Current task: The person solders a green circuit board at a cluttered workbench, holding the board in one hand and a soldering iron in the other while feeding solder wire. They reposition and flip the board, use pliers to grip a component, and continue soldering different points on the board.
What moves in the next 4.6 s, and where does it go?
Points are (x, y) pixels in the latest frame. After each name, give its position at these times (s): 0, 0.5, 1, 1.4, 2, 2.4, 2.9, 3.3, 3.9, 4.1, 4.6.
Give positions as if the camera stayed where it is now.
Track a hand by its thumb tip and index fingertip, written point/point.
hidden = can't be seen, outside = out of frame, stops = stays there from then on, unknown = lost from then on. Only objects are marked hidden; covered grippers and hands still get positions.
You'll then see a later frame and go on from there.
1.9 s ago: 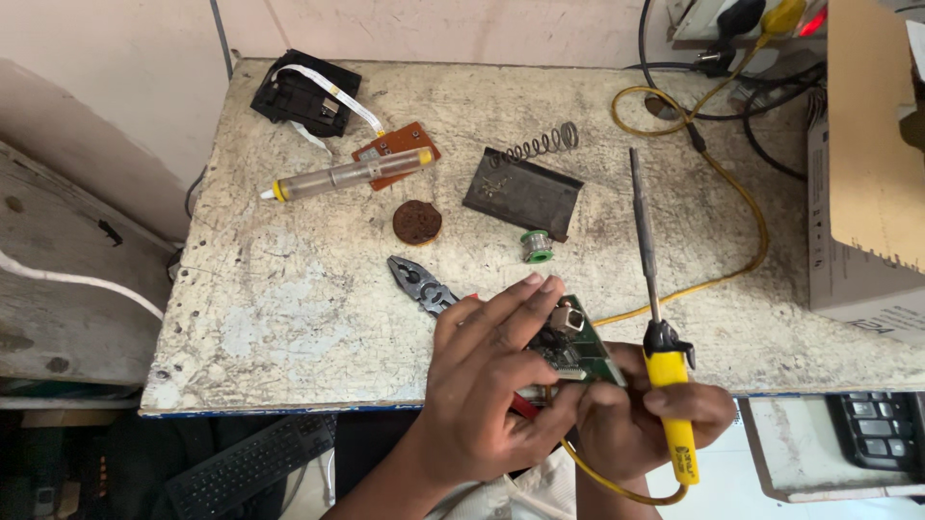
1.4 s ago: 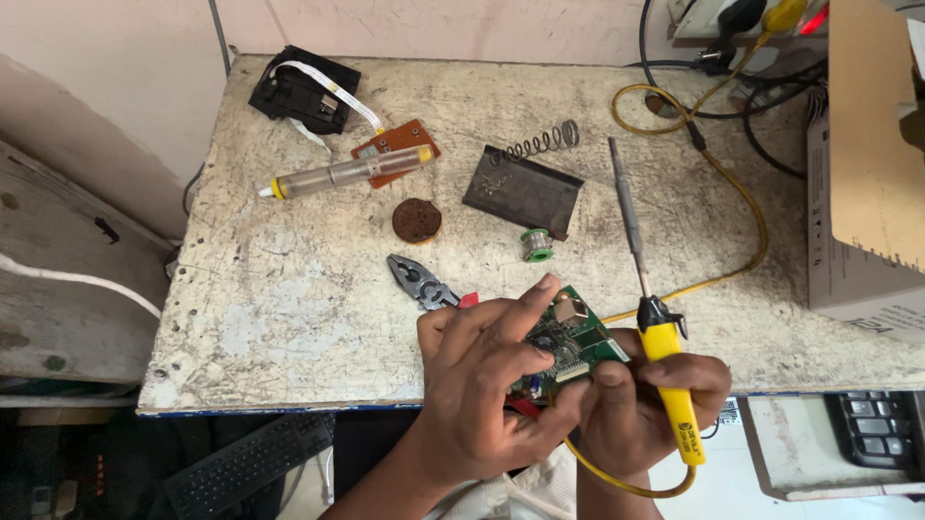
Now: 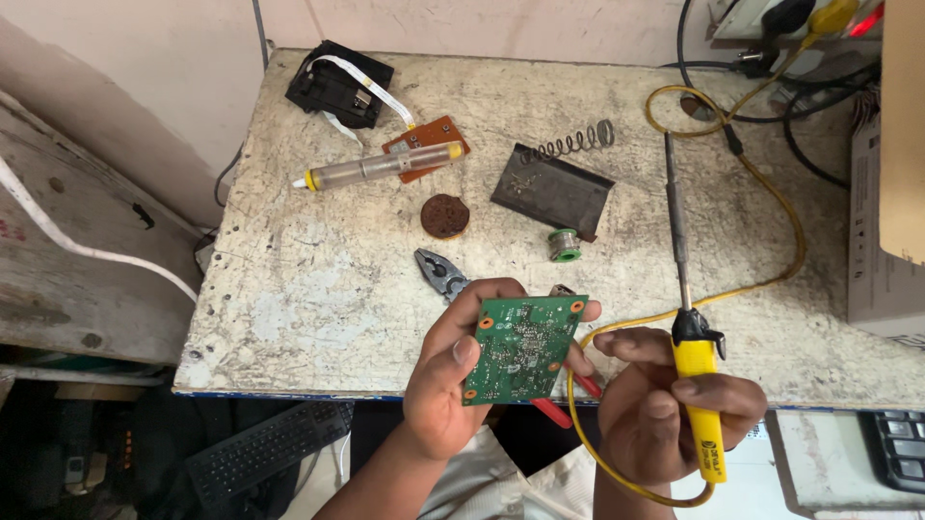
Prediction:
green circuit board: (522, 348) (498, 327) (470, 319) (469, 319) (476, 320) (478, 321) (480, 320) (480, 321) (477, 328) (477, 333) (486, 334)
yellow soldering iron: (692, 339) (741, 348) (672, 377) (671, 393) (662, 389) (661, 376) (673, 378) (677, 365) (675, 358) (677, 353) (678, 339)
left hand: (468, 338)/(528, 306) (439, 317)/(507, 274) (409, 313)/(484, 270) (409, 318)/(484, 271) (416, 325)/(487, 278) (419, 319)/(485, 279) (421, 310)/(486, 276) (420, 315)/(488, 282) (418, 331)/(484, 292) (419, 342)/(487, 296) (439, 365)/(487, 307)
right hand: (666, 400)/(691, 387) (793, 499)/(798, 373) (691, 436)/(705, 382) (727, 468)/(703, 407) (720, 451)/(699, 395) (727, 424)/(695, 375) (747, 428)/(705, 368) (753, 417)/(704, 367) (756, 402)/(693, 372) (757, 396)/(697, 367) (741, 364)/(684, 351)

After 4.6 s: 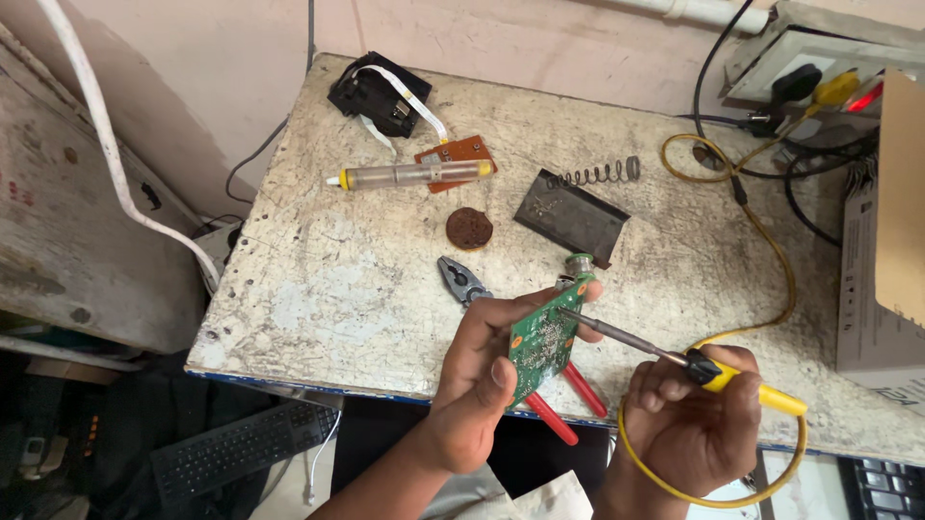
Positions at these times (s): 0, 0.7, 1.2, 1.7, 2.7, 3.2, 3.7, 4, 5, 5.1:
yellow soldering iron: (697, 367) (685, 403) (688, 375) (718, 378) (697, 378) (696, 379) (700, 373) (704, 366) stops
left hand: (503, 362)/(543, 315) (499, 345)/(538, 301) (496, 338)/(543, 303) (491, 333)/(546, 289) (485, 336)/(525, 317) (491, 344)/(523, 327) (496, 348)/(523, 331) (497, 342)/(526, 330) (490, 330)/(527, 315) (492, 332)/(526, 318)
right hand: (755, 394)/(703, 378) (741, 437)/(708, 408) (751, 412)/(707, 382) (790, 417)/(727, 388) (769, 412)/(708, 384) (763, 411)/(706, 385) (767, 391)/(708, 376) (769, 385)/(709, 373) stops

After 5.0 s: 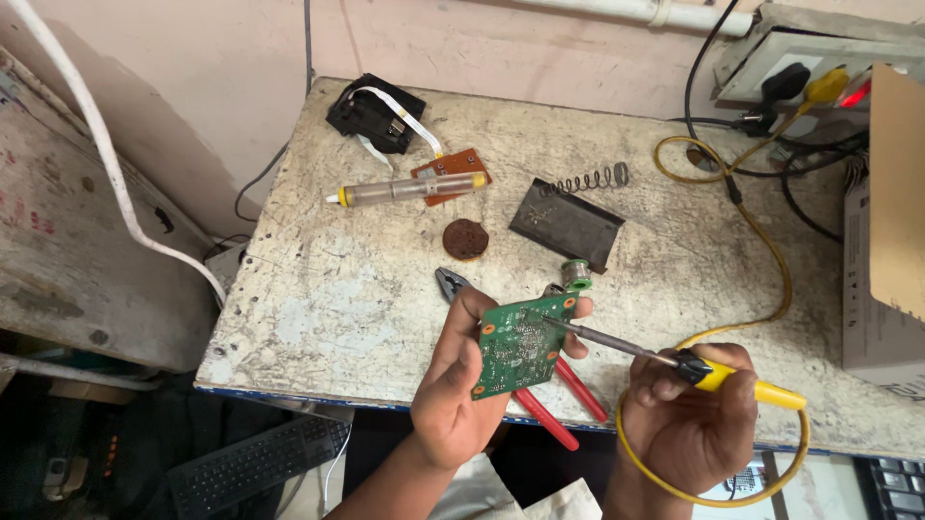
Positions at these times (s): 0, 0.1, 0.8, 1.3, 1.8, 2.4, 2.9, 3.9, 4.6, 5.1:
green circuit board: (520, 347) (520, 346) (532, 343) (538, 347) (532, 345) (538, 351) (541, 357) (524, 356) (553, 358) (550, 355)
yellow soldering iron: (687, 367) (687, 367) (690, 366) (694, 360) (698, 390) (701, 384) (699, 365) (723, 351) (658, 349) (650, 346)
left hand: (468, 341)/(507, 325) (469, 343)/(506, 328) (486, 365)/(509, 348) (494, 372)/(517, 354) (490, 369)/(513, 347) (489, 372)/(514, 353) (487, 368)/(512, 357) (466, 336)/(503, 334) (506, 328)/(536, 333) (504, 325)/(533, 327)
right hand: (758, 386)/(698, 373) (757, 385)/(696, 373) (757, 376)/(697, 369) (755, 360)/(701, 354) (763, 415)/(708, 392) (767, 401)/(708, 392) (759, 365)/(706, 362) (780, 390)/(731, 364) (625, 374)/(658, 378) (607, 371)/(650, 374)

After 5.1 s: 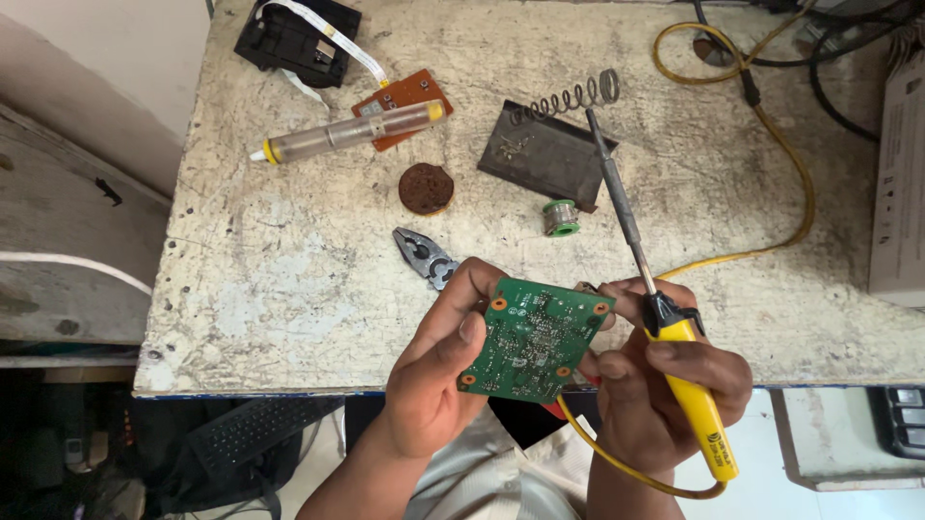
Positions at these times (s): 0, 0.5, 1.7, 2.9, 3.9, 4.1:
green circuit board: (533, 341) (532, 341) (609, 371) (284, 277) (313, 357) (335, 360)
yellow soldering iron: (662, 318) (660, 314) (689, 309) outside outside (682, 23)
left hand: (468, 314)/(509, 307) (469, 315)/(508, 309) (619, 458)/(633, 418) (317, 339)/(311, 308) (333, 420)/(328, 385) (352, 430)/(346, 391)
right hand: (607, 351)/(662, 354) (600, 343)/(664, 347) (676, 367)/(686, 350) outside outside outside

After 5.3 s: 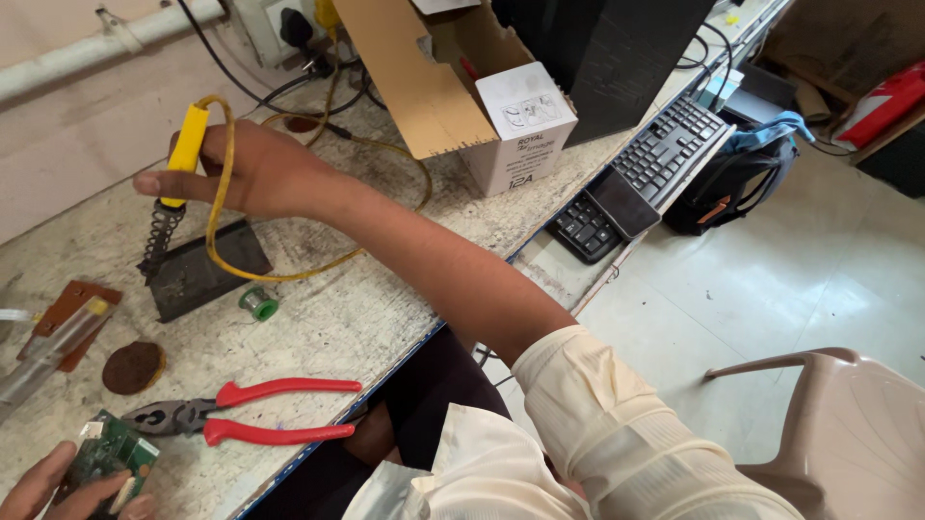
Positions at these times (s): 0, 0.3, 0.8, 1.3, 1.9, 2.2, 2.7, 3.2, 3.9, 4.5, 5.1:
green circuit board: (104, 459) (104, 473) (70, 470) (35, 479) outside outside outside outside outside outside outside
yellow soldering iron: (176, 185) (175, 179) (140, 193) hidden hidden hidden hidden (125, 244) stops
left hand: (160, 464)/(124, 448) (154, 465)/(120, 458) (110, 504)/(74, 493) (75, 478)/(11, 476) outside unknown
right hand: (134, 192)/(172, 193) (141, 198)/(197, 193) (177, 222)/(187, 185) (121, 484)/(138, 437) outside outside outside outside/(161, 496) outside (41, 518)/outside (13, 374)/outside

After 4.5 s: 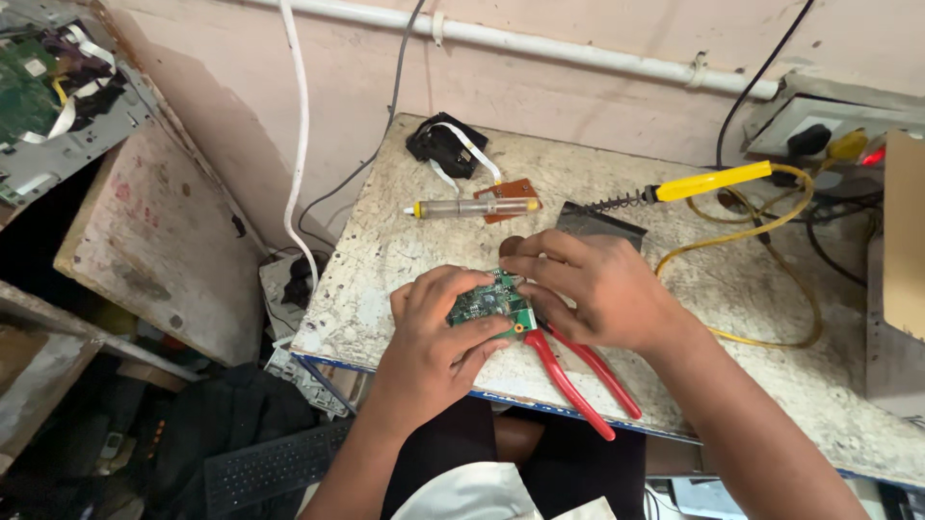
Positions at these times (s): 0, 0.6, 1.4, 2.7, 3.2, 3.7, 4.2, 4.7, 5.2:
green circuit board: (488, 305) (601, 240) (622, 308) (630, 332) (638, 332) (633, 337) (643, 338) (625, 319) (623, 322)
left hand: (505, 354)/(504, 332) (587, 306)/(620, 183) (617, 357)/(642, 263) (636, 353)/(651, 292) (641, 360)/(653, 291) (639, 353)/(650, 295) (637, 365)/(652, 296) (622, 354)/(643, 273) (613, 361)/(647, 280)
right hand: (528, 296)/(508, 267) (652, 223)/(658, 201) (675, 339)/(700, 349) (662, 345)/(678, 339) (669, 344)/(717, 367) (660, 347)/(719, 413) (661, 343)/(753, 373) (707, 335)/(731, 357) outside

